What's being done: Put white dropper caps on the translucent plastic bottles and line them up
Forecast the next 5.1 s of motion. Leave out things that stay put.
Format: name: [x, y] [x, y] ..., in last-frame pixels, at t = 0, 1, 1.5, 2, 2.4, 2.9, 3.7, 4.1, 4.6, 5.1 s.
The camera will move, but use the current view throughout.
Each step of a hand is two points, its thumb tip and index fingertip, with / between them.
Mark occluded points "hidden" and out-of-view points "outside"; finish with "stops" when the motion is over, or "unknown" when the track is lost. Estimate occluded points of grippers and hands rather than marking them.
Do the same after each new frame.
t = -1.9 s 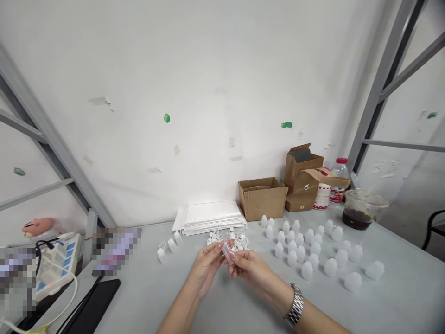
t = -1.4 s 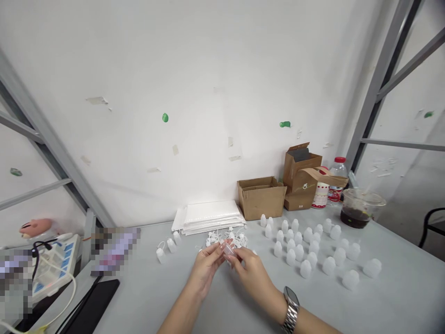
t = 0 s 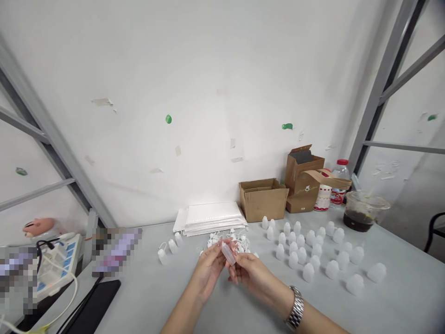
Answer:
translucent plastic bottle: [228, 254] [245, 235] [243, 235] [240, 237] [238, 237] [231, 243] [229, 250] [227, 253] [230, 253] [232, 255]
white dropper cap with loop: hidden hidden hidden hidden [216, 241] [215, 240] [214, 237] [220, 242] [222, 243] [225, 247]
left hand: [222, 240]/[231, 240] [224, 259]/[233, 254] [218, 260]/[234, 250] [222, 256]/[229, 252] [216, 243]/[219, 239] [217, 239]/[218, 236] [214, 236]/[215, 234] [219, 239]/[221, 238] [221, 240]/[221, 242] [225, 244]/[226, 244]
right hand: [233, 252]/[227, 267] [248, 233]/[243, 246] [247, 234]/[243, 248] [244, 236]/[239, 249] [240, 240]/[238, 247] [231, 250]/[232, 253] [227, 256]/[233, 258] [227, 261]/[233, 262] [233, 259]/[235, 262] [238, 259]/[235, 264]

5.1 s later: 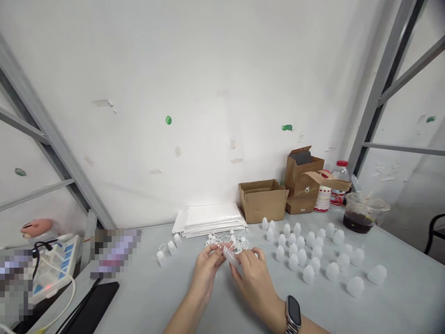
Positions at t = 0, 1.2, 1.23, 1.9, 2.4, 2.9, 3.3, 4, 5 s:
translucent plastic bottle: [232, 257] [229, 250] [228, 250] [228, 252] [230, 255] [232, 250] [234, 248] [236, 246] [230, 250]
left hand: [224, 246]/[226, 246] [221, 244]/[220, 248] [221, 244]/[220, 248] [221, 245]/[221, 248] [222, 245]/[222, 249] [230, 254]/[231, 249] [226, 251]/[230, 255] [210, 238]/[211, 232] [213, 240]/[214, 234]
right hand: [238, 261]/[235, 266] [232, 249]/[232, 259] [231, 251]/[232, 257] [232, 252]/[232, 263] [227, 257]/[231, 258] [238, 246]/[234, 263] [237, 245]/[239, 260] [240, 243]/[240, 254] [234, 252]/[234, 261]

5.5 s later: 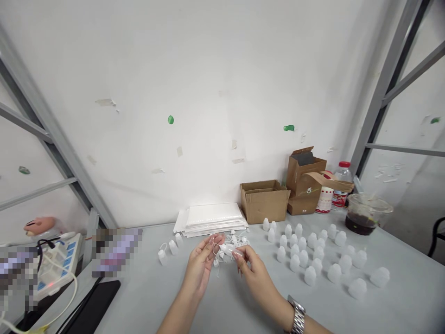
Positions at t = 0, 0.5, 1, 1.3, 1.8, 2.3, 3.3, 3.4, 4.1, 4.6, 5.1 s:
translucent plastic bottle: [233, 251] [234, 254] [234, 254] [234, 254] [233, 253] [233, 254] [143, 286] [141, 284] [155, 266] stops
white dropper cap with loop: [224, 248] [223, 248] [223, 248] [223, 248] [224, 248] [224, 249] [146, 281] [144, 279] [153, 260] stops
left hand: [214, 240]/[216, 235] [215, 239]/[216, 236] [216, 240]/[217, 237] [216, 240]/[218, 237] [216, 240]/[218, 237] [218, 243]/[221, 239] [148, 282]/[148, 281] [146, 280]/[146, 279] [156, 268]/[134, 258] [208, 261]/[212, 259] [211, 270]/[211, 259]
right hand: [235, 252]/[234, 261] [235, 256]/[232, 258] [234, 258]/[233, 256] [235, 256]/[233, 257] [235, 257]/[233, 256] [235, 258]/[233, 258] [227, 263]/[220, 266] [227, 264]/[219, 267] [226, 268]/[218, 267] [262, 221]/[265, 219] [266, 217]/[265, 220]

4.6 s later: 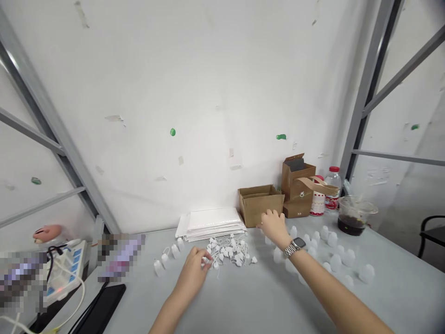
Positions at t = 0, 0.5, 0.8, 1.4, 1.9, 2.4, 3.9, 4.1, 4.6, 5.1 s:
translucent plastic bottle: [263, 225] [263, 223] [250, 225] [229, 272] [228, 257] [228, 259] [227, 256] [227, 256] [228, 263] [229, 258]
white dropper cap with loop: hidden hidden [210, 265] [204, 260] [216, 246] [223, 252] [225, 248] [225, 248] [226, 255] [226, 252]
left hand: [209, 263]/[212, 262] [212, 272]/[212, 262] [211, 268]/[210, 266] [212, 244]/[206, 249] [218, 246]/[220, 243] [224, 248]/[230, 249] [222, 252]/[230, 244] [221, 252]/[230, 245] [223, 250]/[232, 251] [223, 249]/[231, 246]
right hand: [260, 224]/[262, 222] [263, 221]/[262, 223] [249, 223]/[250, 228] [229, 281]/[228, 276] [227, 266]/[230, 270] [223, 264]/[229, 266] [227, 261]/[227, 268] [226, 263]/[225, 266] [231, 261]/[223, 274] [226, 264]/[230, 265]

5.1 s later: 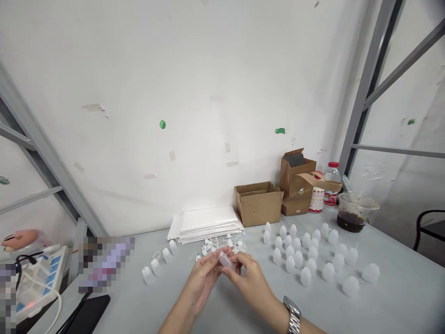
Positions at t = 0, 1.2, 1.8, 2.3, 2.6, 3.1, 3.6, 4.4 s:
right hand: [222, 268]/[227, 269] [224, 261]/[225, 274] [223, 262]/[220, 269] [227, 259]/[221, 273] [227, 261]/[222, 274] [230, 254]/[222, 274] [229, 257]/[223, 277] [224, 262]/[221, 267]

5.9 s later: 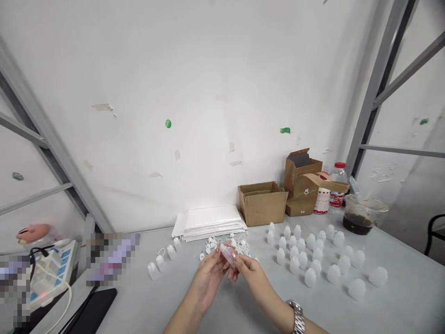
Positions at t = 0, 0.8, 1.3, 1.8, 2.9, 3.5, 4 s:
translucent plastic bottle: [228, 256] [228, 259] [227, 256] [239, 245] [226, 258] [224, 259] [227, 262]
white dropper cap with loop: [222, 248] [223, 251] [220, 250] [232, 242] [217, 250] stops
left hand: [221, 246]/[230, 242] [221, 247]/[230, 246] [212, 241]/[215, 232] [212, 242]/[211, 239] [213, 247]/[213, 246] [216, 245]/[218, 244] [219, 249]/[218, 248]
right hand: [233, 255]/[230, 270] [235, 253]/[226, 270] [227, 257]/[226, 263] [241, 244]/[237, 251] [228, 268]/[227, 262] [227, 264]/[226, 273] [230, 259]/[227, 274]

